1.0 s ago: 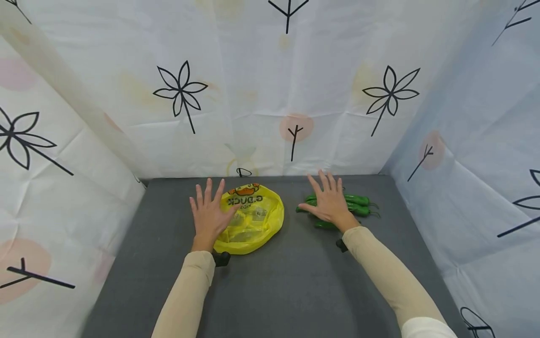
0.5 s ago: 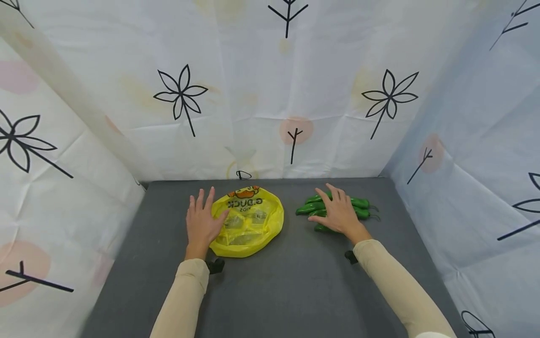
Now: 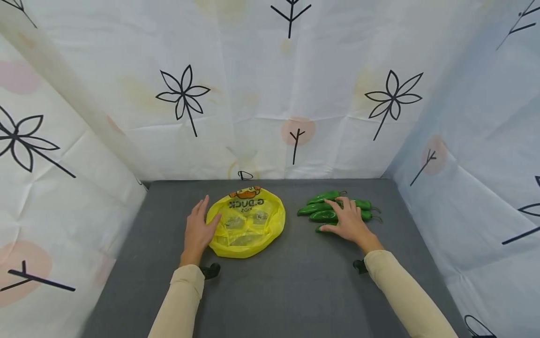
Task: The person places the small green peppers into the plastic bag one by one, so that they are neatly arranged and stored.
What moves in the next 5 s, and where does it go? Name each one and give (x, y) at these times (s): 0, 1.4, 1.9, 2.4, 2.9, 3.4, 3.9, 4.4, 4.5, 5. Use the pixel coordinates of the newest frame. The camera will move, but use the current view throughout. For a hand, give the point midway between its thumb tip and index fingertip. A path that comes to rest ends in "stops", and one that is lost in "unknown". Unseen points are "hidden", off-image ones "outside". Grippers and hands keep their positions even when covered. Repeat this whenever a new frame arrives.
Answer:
small green pepper: (329, 229) (333, 229) (334, 230) (329, 219) (325, 208) (316, 195) (303, 188) (288, 189) (285, 189) (272, 191)
left hand: (211, 206) (206, 221) stops
right hand: (322, 215) (330, 232) (330, 233) (327, 222) (322, 209) (312, 197) (301, 190) (286, 192) (283, 191) (270, 191)

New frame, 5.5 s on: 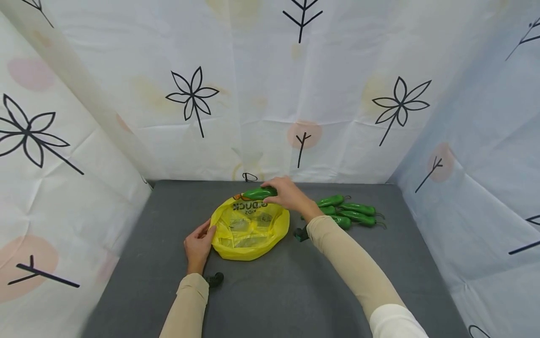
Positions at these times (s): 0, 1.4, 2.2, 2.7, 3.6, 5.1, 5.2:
small green pepper: (259, 193) (242, 206) (241, 212) (242, 215) stops
right hand: (260, 195) (242, 206) (241, 212) (241, 212) (241, 199) unknown

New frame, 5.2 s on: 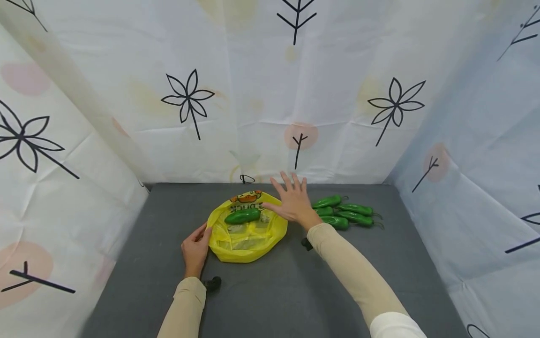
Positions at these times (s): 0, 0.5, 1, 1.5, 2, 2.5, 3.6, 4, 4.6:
plump green pepper: (332, 223) (332, 223) (332, 223) (332, 223) (332, 223) (332, 223) (329, 221) (327, 211) (313, 198)

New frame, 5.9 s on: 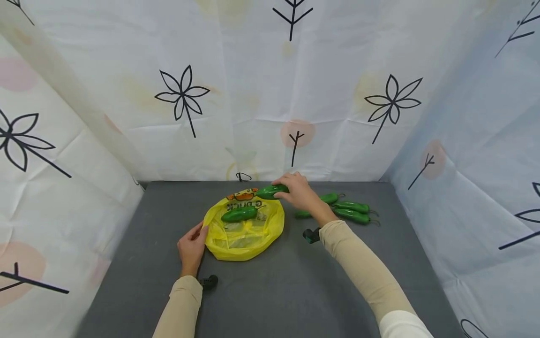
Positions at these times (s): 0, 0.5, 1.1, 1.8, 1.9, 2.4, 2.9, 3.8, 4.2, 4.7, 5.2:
plump green pepper: (273, 192) (259, 196) (245, 203) (239, 208) (239, 208) (238, 215) (236, 217) (239, 227) stops
right hand: (271, 191) (257, 195) (244, 203) (236, 208) (236, 208) (235, 215) (233, 218) (233, 214) (229, 200) (234, 195) unknown

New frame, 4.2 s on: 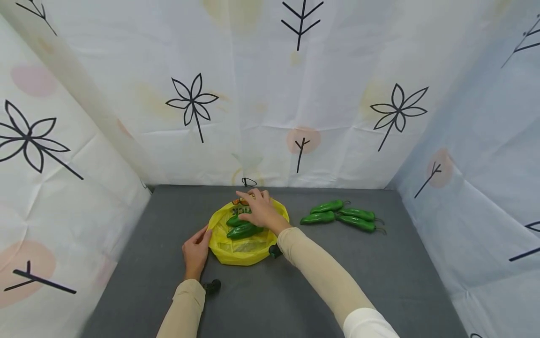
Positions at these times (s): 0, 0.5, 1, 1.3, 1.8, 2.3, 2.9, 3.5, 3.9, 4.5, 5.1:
pointed green pepper: (318, 218) (318, 218) (318, 218) (318, 218) (318, 218) (318, 218) (318, 218) (318, 218) (318, 218) (315, 219) (312, 208)

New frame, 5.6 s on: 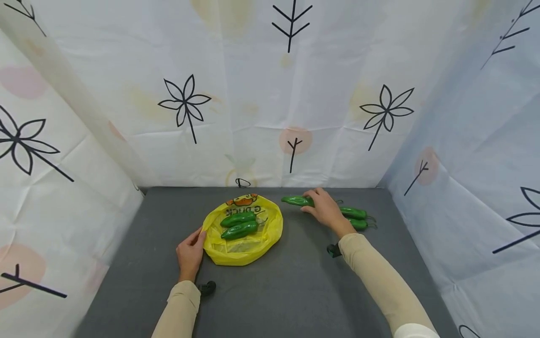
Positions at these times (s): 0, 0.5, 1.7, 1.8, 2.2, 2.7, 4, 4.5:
pointed green pepper: (300, 201) (287, 200) (259, 204) (256, 206) (249, 215) (244, 224) (240, 238) (240, 239)
right hand: (300, 204) (289, 202) (264, 206) (262, 207) (255, 216) (249, 224) (244, 239) (244, 239)

